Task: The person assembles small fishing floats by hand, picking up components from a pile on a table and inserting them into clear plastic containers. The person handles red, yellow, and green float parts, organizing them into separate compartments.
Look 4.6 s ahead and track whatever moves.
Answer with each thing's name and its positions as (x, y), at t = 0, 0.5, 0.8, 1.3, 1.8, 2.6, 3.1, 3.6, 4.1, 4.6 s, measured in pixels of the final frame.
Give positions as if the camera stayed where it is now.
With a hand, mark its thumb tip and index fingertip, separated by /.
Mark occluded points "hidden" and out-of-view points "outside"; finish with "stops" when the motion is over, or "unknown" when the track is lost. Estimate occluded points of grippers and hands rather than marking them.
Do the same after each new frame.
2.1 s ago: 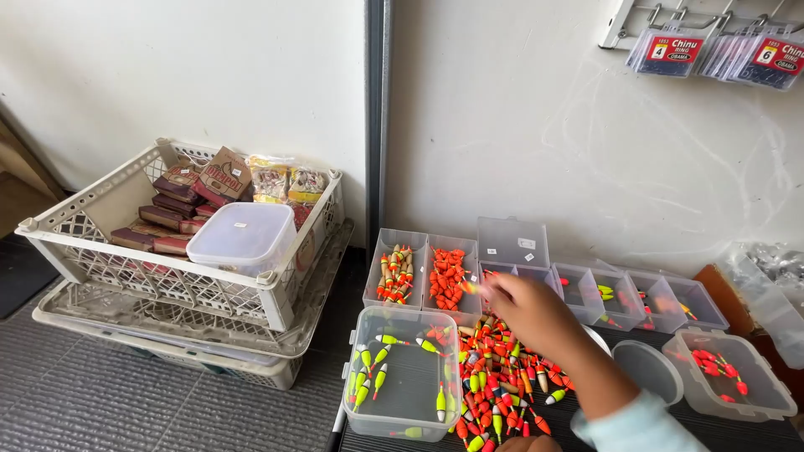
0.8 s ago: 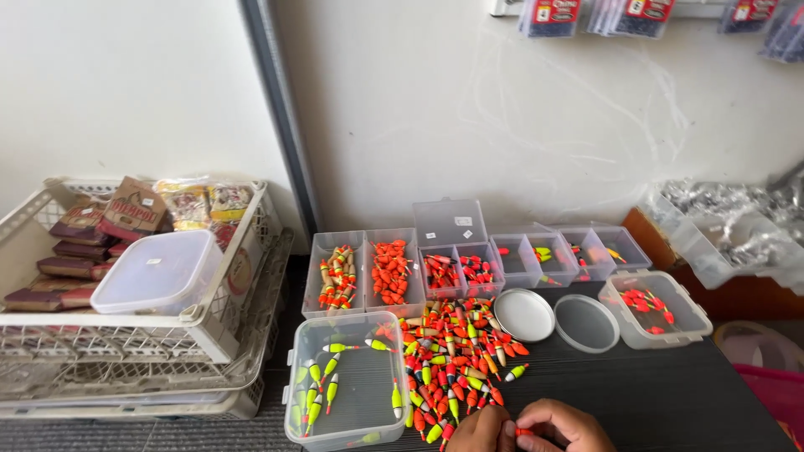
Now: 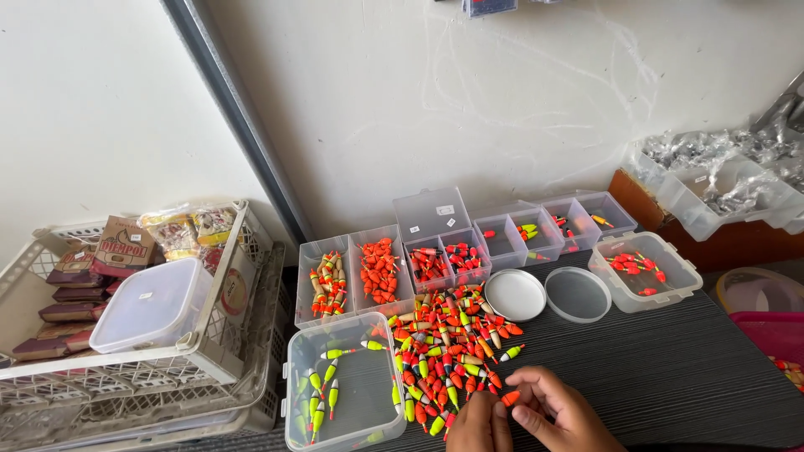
left hand: (502, 403)/(499, 412) (501, 403)/(500, 413) (500, 403)/(499, 412) (503, 405)/(500, 415) (503, 403)/(500, 413) (499, 403)/(497, 414) (498, 403)/(496, 417) (501, 404)/(498, 414) (510, 405)/(501, 418) (517, 416)/(505, 427)
right hand: (516, 408)/(509, 392) (514, 399)/(519, 413) (510, 406)/(512, 411) (513, 404)/(512, 407) (511, 408)/(515, 413) (510, 414)/(507, 398) (511, 417)/(509, 404) (511, 414)/(507, 400) (485, 347)/(499, 369) (495, 343)/(492, 334)

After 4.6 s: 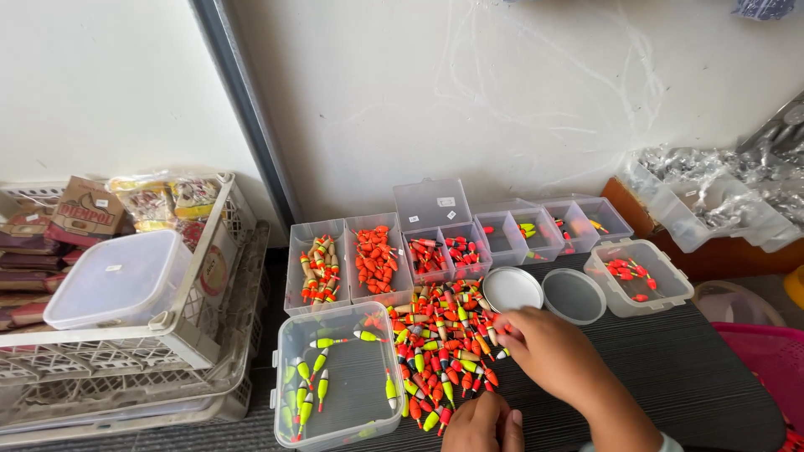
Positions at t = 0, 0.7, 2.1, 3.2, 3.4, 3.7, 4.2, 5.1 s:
yellow-green float: hidden (498, 407) (504, 400) (504, 401) (507, 397) (507, 398) (508, 402) (416, 351)
left hand: (517, 413)/(505, 424) (497, 400)/(495, 384) (508, 409)/(499, 402) (512, 411)/(502, 398) (508, 401)/(505, 396) (509, 409)/(504, 396) (513, 410)/(507, 398) (534, 433)/(523, 421)
right hand: (500, 338)/(496, 329) (510, 406)/(493, 388) (519, 388)/(508, 389) (522, 386)/(508, 389) (524, 385)/(510, 385) (523, 383)/(508, 385) (521, 387)/(505, 387) (423, 343)/(409, 332)

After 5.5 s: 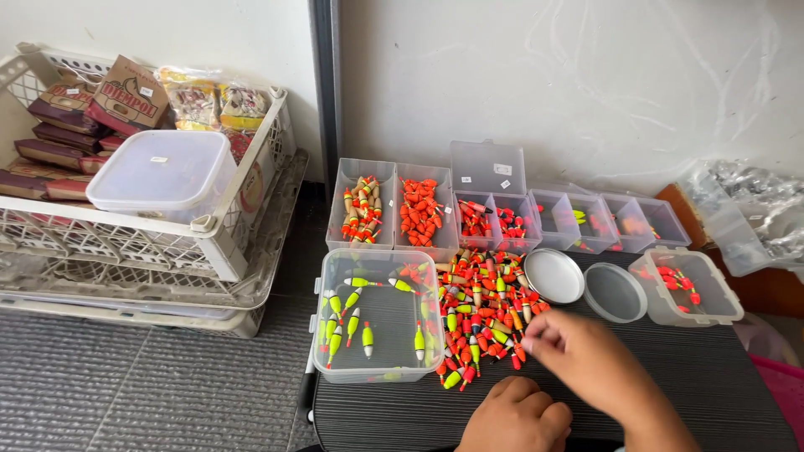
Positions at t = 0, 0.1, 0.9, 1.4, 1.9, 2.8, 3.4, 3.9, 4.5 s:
red-orange float: hidden (520, 346) (552, 380) (550, 370) stops
left hand: (563, 426)/(552, 419) (561, 429)/(553, 411) (542, 387)/(538, 389) (538, 382)/(535, 382) (539, 383)/(536, 385) (538, 384)/(536, 390) (538, 385)/(536, 386) stops
right hand: (524, 342)/(526, 341) (518, 358)/(524, 350) (561, 376)/(553, 387) (550, 381)/(546, 359) (555, 380)/(549, 375) (560, 372)/(561, 386) (564, 378)/(552, 371) (570, 374)/(552, 375) (565, 375)/(549, 367)

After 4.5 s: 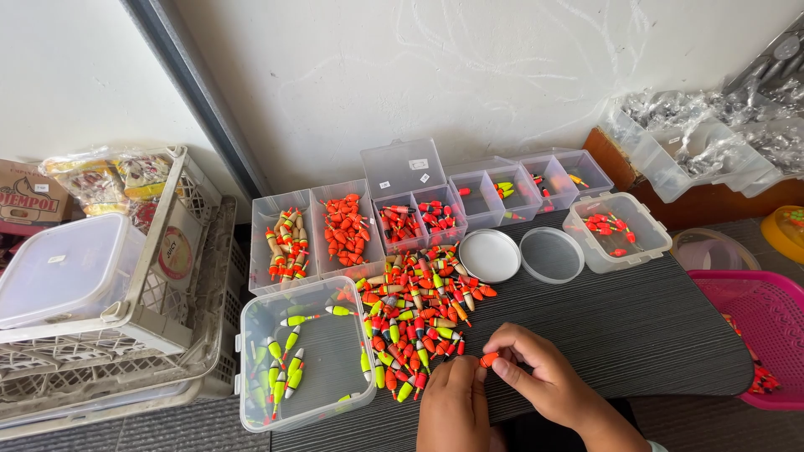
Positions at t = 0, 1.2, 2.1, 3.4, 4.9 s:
red-orange float: (489, 359) (494, 361) (380, 223) hidden hidden
left hand: (481, 371)/(479, 372) (483, 370)/(481, 375) (487, 382)/(482, 381) (493, 378)/(486, 391) (488, 380)/(488, 380)
right hand: (497, 361)/(485, 356) (487, 364)/(488, 367) (383, 240)/(393, 244) (511, 366)/(507, 373) (512, 360)/(508, 359)

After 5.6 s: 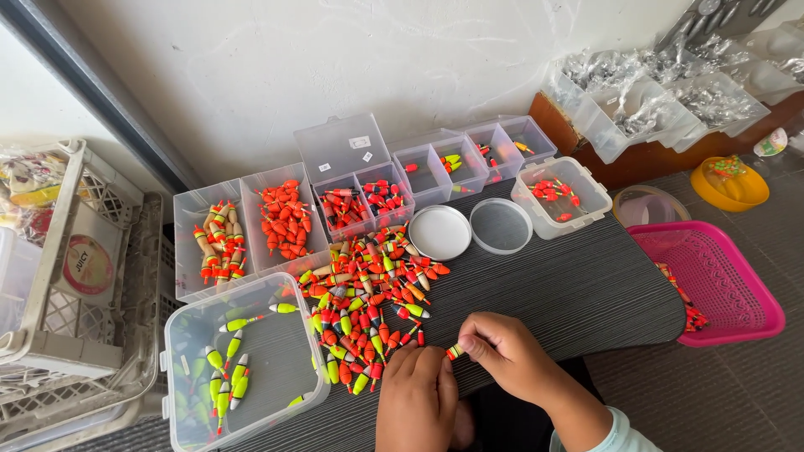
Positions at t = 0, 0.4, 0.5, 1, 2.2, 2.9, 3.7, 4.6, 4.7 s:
tan float with orange bands: (457, 350) (455, 349) (458, 352) (460, 354) (423, 342) hidden hidden hidden hidden
yellow-green float: (416, 310) (416, 310) (416, 310) (416, 310) (416, 310) (416, 310) (425, 334) (444, 360) (445, 363)
left hand: (446, 361)/(445, 363) (445, 362)/(444, 365) (446, 364)/(447, 365) (450, 365)/(448, 374) (424, 353)/(428, 366) (404, 321)/(400, 320) (441, 368)/(422, 347) (447, 375)/(445, 385) (447, 376)/(445, 386)
right hand: (459, 340)/(466, 353) (460, 342)/(464, 349) (461, 339)/(471, 357) (462, 341)/(469, 354) (500, 324)/(473, 317) (501, 328)/(494, 322) (458, 347)/(461, 341) (472, 373)/(466, 357) (471, 372)/(469, 361)

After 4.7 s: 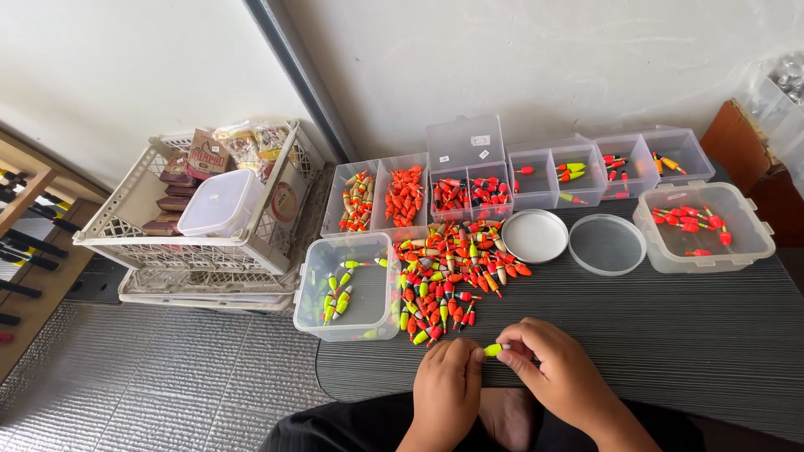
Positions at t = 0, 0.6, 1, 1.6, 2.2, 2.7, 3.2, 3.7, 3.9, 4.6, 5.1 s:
yellow-green float: (494, 349) (496, 353) (487, 347) (489, 353) (486, 351) (485, 350) (489, 354) (365, 302) stops
left hand: (477, 351)/(475, 359) (481, 353)/(479, 363) (472, 345)/(470, 358) (474, 345)/(470, 359) (470, 342)/(465, 361) (471, 341)/(467, 361) (476, 346)/(474, 359) (368, 316)/(365, 322) (335, 294)/(320, 295) (486, 333)/(487, 341) (488, 340)/(486, 327)
right hand: (498, 355)/(501, 346) (491, 356)/(501, 358) (496, 356)/(496, 345) (492, 356)/(498, 355) (484, 363)/(487, 344) (490, 365)/(494, 346) (497, 366)/(501, 349) (506, 328)/(510, 309) (496, 302)/(511, 287) (505, 349)/(506, 350) (511, 345)/(512, 354)

